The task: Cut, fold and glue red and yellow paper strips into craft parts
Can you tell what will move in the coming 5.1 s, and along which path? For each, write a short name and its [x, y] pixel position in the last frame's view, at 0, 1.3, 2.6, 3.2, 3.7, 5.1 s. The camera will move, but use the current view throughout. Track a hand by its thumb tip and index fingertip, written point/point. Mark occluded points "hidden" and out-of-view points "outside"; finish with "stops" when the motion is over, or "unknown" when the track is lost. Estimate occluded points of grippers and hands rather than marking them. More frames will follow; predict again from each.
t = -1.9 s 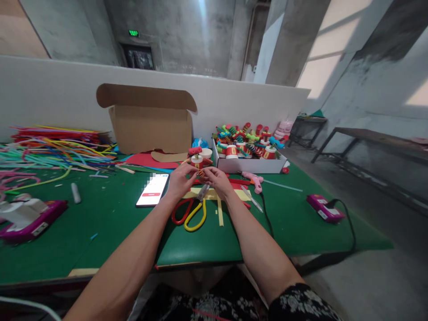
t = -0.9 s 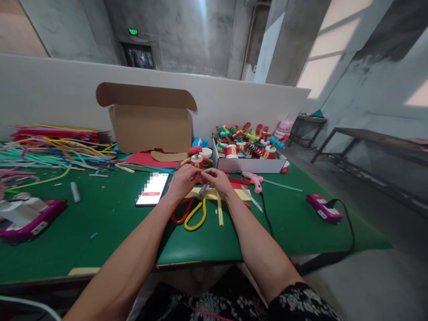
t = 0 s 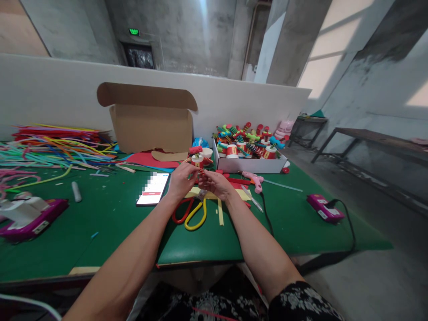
left hand: [197, 170]/[200, 171] [203, 174]/[204, 163] [202, 174]/[204, 171] [204, 174]/[204, 165] [204, 173]/[202, 168] [200, 168]/[197, 170]
right hand: [203, 169]/[200, 175] [205, 169]/[205, 167] [204, 170]/[204, 173] [203, 171]/[203, 171] [202, 173]/[203, 169] [200, 174]/[199, 169]

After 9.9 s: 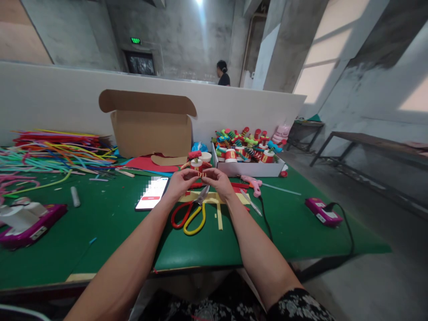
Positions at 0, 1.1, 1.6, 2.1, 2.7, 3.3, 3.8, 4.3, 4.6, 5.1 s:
right hand: [202, 177]/[204, 172] [203, 177]/[203, 173] [213, 170]/[205, 177] [212, 170]/[205, 178] [205, 174]/[203, 178] [204, 175]/[204, 176] [203, 176]/[205, 176] [204, 175]/[204, 178] stops

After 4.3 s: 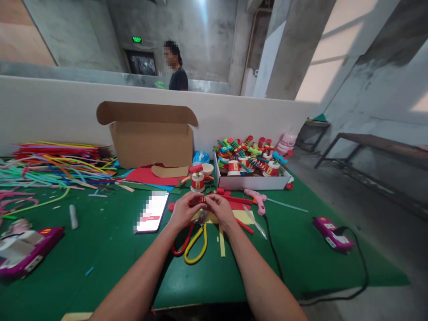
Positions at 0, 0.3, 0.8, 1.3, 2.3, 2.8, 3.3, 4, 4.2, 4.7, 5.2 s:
left hand: [203, 202]/[205, 198] [203, 201]/[205, 199] [202, 200]/[204, 197] [201, 198]/[201, 196] [202, 206]/[204, 203] [201, 204]/[202, 201] [201, 203]/[202, 201] [202, 203]/[203, 201] [202, 203]/[203, 198] [196, 195]/[196, 196] [202, 200]/[198, 196]

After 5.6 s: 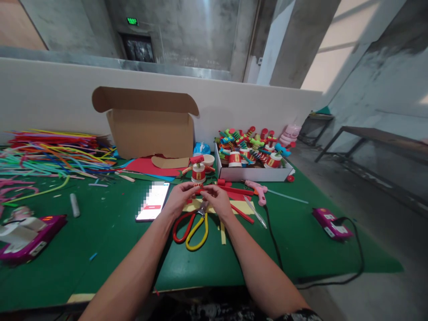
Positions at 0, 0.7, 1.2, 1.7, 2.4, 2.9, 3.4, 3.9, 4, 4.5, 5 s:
red and yellow folded paper strip: [200, 187] [184, 177] [187, 180] [204, 190] [221, 183] [225, 183] [218, 183] [220, 182] [220, 183] [229, 201] [225, 183]
small red-handled scissors: [196, 192] [196, 192] [196, 192] [197, 192] [198, 192] [194, 177] [202, 184] [211, 204] [210, 207] [249, 220] [232, 212]
left hand: [201, 186]/[200, 186] [183, 175]/[182, 178] [188, 178]/[188, 181] [208, 194]/[208, 189] [190, 193]/[194, 189] [191, 178]/[193, 178] [203, 182]/[202, 185] [216, 211]/[220, 199] [220, 211]/[220, 208] [193, 180]/[190, 190] [187, 197]/[190, 200]
right hand: [200, 192]/[202, 188] [187, 223]/[192, 226] [204, 189]/[204, 192] [206, 186]/[206, 190] [222, 181]/[221, 182] [227, 178]/[227, 180] [222, 180]/[220, 180] [224, 180]/[222, 180] [224, 179]/[222, 180] [231, 203]/[229, 204] [226, 180]/[224, 181]

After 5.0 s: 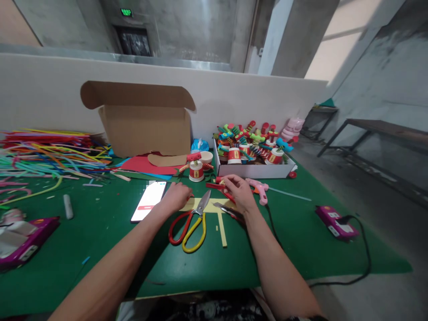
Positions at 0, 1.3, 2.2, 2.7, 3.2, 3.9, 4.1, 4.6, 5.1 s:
red and yellow folded paper strip: [223, 182] [217, 185] [211, 189] [208, 195] [224, 183] [226, 180] [224, 183] [227, 182] [228, 182]
left hand: [184, 196]/[188, 199] [203, 185]/[209, 183] [210, 190]/[205, 189] [209, 194]/[204, 194] [205, 182]/[205, 181] [209, 175]/[208, 178] [210, 176]/[211, 179] [211, 180]/[217, 179] [199, 177]/[200, 179]
right hand: [223, 179]/[222, 180] [218, 182]/[218, 184] [210, 189]/[213, 189] [205, 196]/[209, 198] [223, 180]/[223, 184] [227, 178]/[227, 181] [223, 180]/[223, 183] [226, 180]/[226, 182] [226, 179]/[227, 183]

